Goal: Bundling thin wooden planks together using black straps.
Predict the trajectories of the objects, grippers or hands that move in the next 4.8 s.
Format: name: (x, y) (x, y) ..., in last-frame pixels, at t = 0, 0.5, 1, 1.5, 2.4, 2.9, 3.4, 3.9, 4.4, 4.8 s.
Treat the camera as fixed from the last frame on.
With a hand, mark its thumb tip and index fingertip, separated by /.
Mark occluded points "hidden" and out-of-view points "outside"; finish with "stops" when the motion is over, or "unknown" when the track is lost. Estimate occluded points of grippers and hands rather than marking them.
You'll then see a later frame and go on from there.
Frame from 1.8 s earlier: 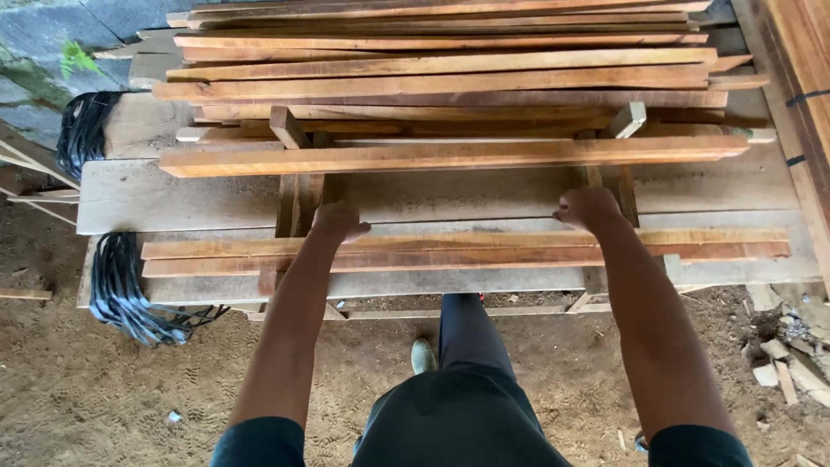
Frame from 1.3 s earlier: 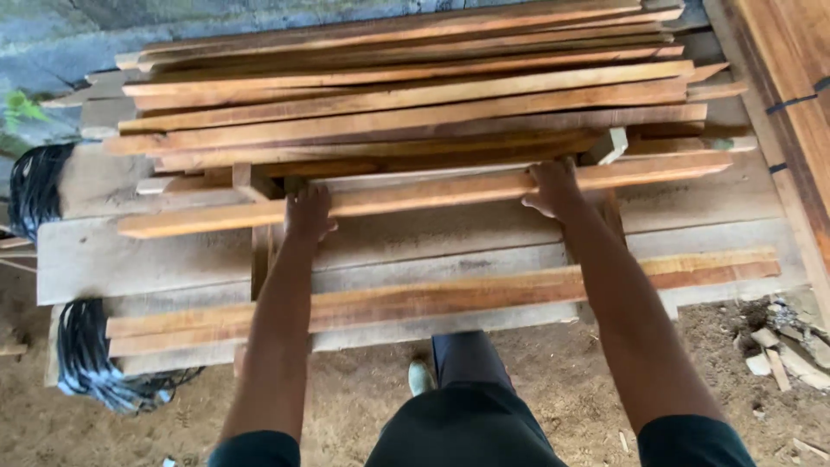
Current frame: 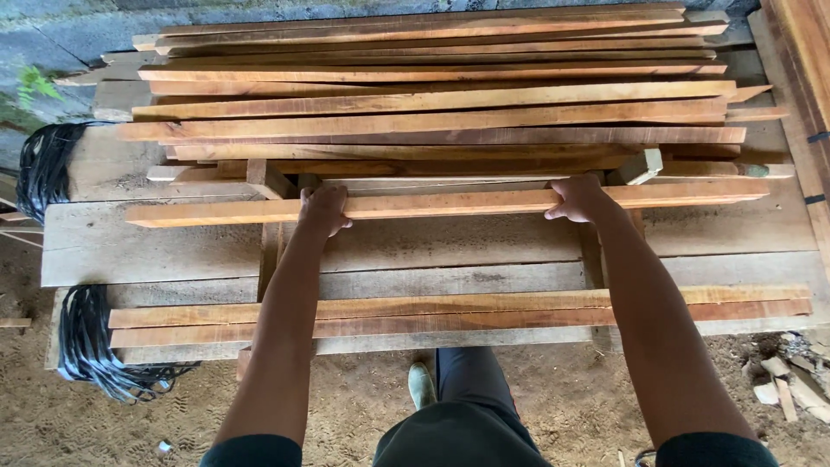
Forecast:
stack of thin wooden planks: (447, 202) (450, 203) (451, 197) (456, 200) (465, 248) (466, 277) stops
left hand: (349, 225)/(344, 202) (351, 224)/(345, 202) (350, 218)/(344, 195) (357, 221)/(351, 195) (395, 251)/(362, 239) (381, 273)/(353, 275) (361, 267)/(354, 275) (361, 272)/(355, 272) (404, 284)/(408, 272) (466, 276)/(455, 274)
right hand: (550, 219)/(562, 204) (550, 217)/(558, 198) (554, 209)/(559, 191) (553, 213)/(559, 189) (541, 244)/(566, 237) (549, 262)/(570, 266) (560, 261)/(568, 266) (574, 267)/(587, 266) (543, 285)/(549, 286) (473, 277)/(483, 277)

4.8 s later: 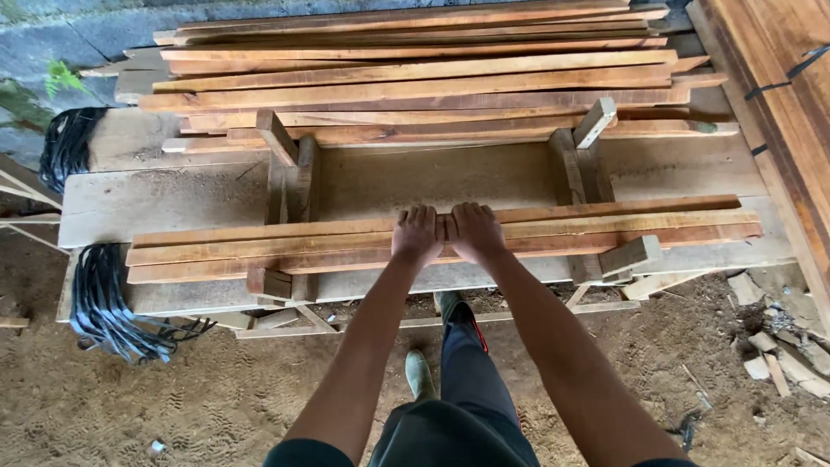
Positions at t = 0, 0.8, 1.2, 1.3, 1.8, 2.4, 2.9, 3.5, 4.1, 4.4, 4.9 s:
left hand: (441, 221)/(432, 222) (323, 222)/(319, 223) (327, 220)/(322, 221) (320, 215)/(309, 230) (317, 218)/(305, 232) (328, 238)/(320, 213) (347, 251)/(326, 219) (348, 251)/(324, 220) (357, 269)/(327, 218) (357, 269)/(328, 219) (360, 266)/(327, 225)
right hand: (447, 221)/(457, 224) (555, 207)/(564, 207) (554, 203)/(562, 208) (556, 200)/(567, 211) (559, 204)/(569, 213) (561, 217)/(565, 197) (564, 220)/(567, 201) (567, 218)/(568, 201) (569, 215)/(568, 198) (565, 211)/(568, 199) (554, 225)/(571, 201)

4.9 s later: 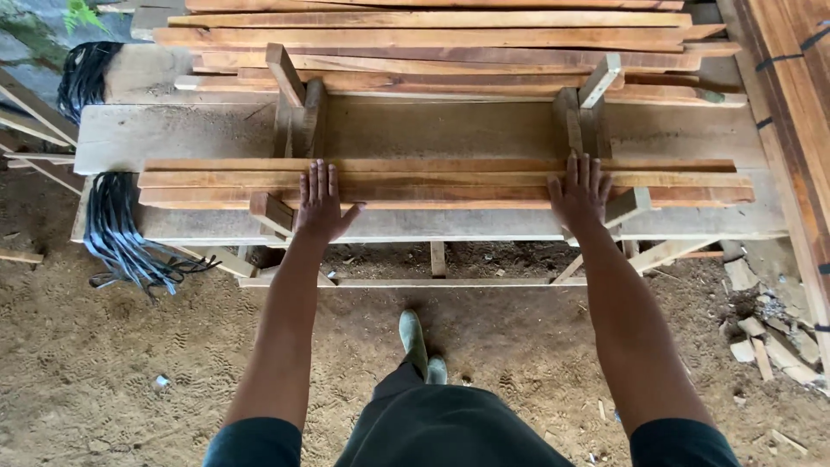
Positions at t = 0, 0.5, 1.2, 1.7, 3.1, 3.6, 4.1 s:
stack of thin wooden planks: (440, 165) (440, 165) (440, 165) (440, 165) (440, 165) (440, 165) (423, 166)
left hand: (361, 209)/(331, 165) (357, 216)/(333, 171) (340, 228)/(336, 185) (320, 203)/(327, 201) (249, 205)/(247, 173) (113, 165)/(140, 156) (129, 161)/(160, 149)
right hand: (553, 181)/(572, 159) (539, 198)/(565, 172) (476, 198)/(524, 184) (316, 204)/(351, 168) (298, 189)/(326, 158) (300, 181)/(329, 157) (302, 182)/(329, 157)

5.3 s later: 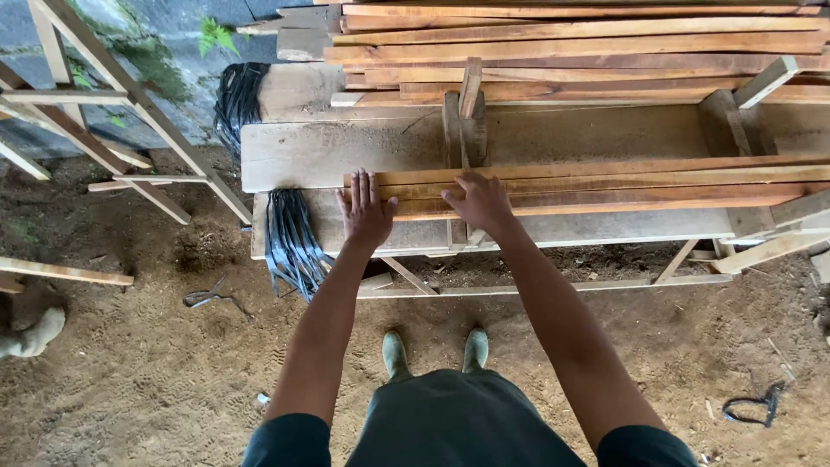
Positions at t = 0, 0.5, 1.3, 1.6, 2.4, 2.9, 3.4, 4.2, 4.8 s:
black strap: hidden hidden hidden (252, 221) (337, 142) (452, 183) (475, 175) (473, 183) (475, 182)
left hand: (395, 199)/(371, 173) (389, 204)/(378, 178) (279, 217)/(270, 218) (274, 218)/(274, 219) (335, 159)/(340, 155) (451, 196)/(455, 190) (460, 186)/(463, 173) (427, 236)/(420, 241) (484, 194)/(481, 192)
right hand: (445, 195)/(456, 180) (447, 193)/(456, 180) (448, 185)/(456, 174) (447, 187)/(457, 176) (446, 187)/(459, 179) (457, 145)/(438, 150) (503, 135)/(476, 143) (576, 115)/(546, 116) (489, 142)/(473, 142)

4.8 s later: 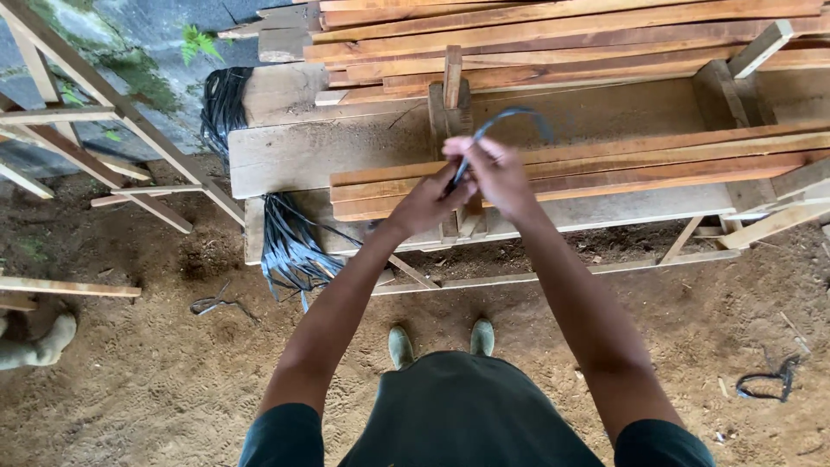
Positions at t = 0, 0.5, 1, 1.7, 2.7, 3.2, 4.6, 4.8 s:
black strap: (456, 179) (487, 156) (539, 141) (548, 127) (586, 134) (600, 128) (557, 159) (556, 156)
left hand: (467, 190)/(464, 189) (482, 131)/(495, 145) (453, 119)/(469, 133) (460, 111)/(465, 123) (570, 135)/(572, 147) (546, 159)/(535, 162) (544, 215)/(536, 210) (536, 220)/(539, 212)
right hand: (466, 137)/(451, 138) (490, 179)/(492, 164) (609, 155)/(609, 164) (665, 128)/(675, 124) (625, 128)/(615, 129) (613, 135)/(607, 131) (561, 151)/(557, 158) (557, 151)/(555, 155)

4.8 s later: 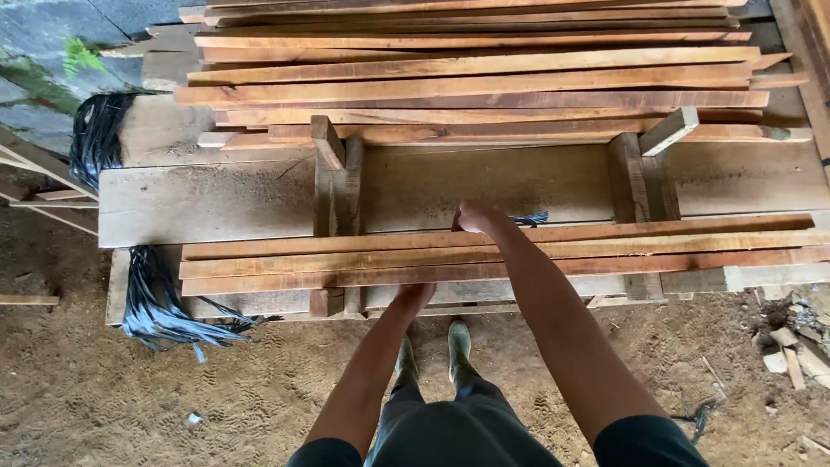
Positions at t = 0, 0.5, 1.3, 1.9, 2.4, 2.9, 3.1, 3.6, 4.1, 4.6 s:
black strap: (463, 224) (461, 226) (474, 260) (467, 262) (441, 280) (392, 284) (399, 290) (405, 291) (399, 291) (398, 235)
left hand: (439, 291)/(443, 281) (417, 308)/(430, 305) (413, 312)/(423, 302) (424, 311)/(429, 302) (398, 362)/(400, 352) (382, 365)/(383, 353) (399, 348)/(404, 337) (393, 353)/(400, 337) (403, 301)/(404, 289) (399, 218)/(401, 214)
right hand: (461, 223)/(464, 222) (464, 207)/(470, 215) (457, 246)/(460, 235) (471, 320)/(472, 298) (442, 314)/(437, 305) (396, 321)/(387, 321) (418, 340)/(411, 339) (416, 354)/(422, 353) (411, 302)/(418, 309) (416, 217)/(419, 207)

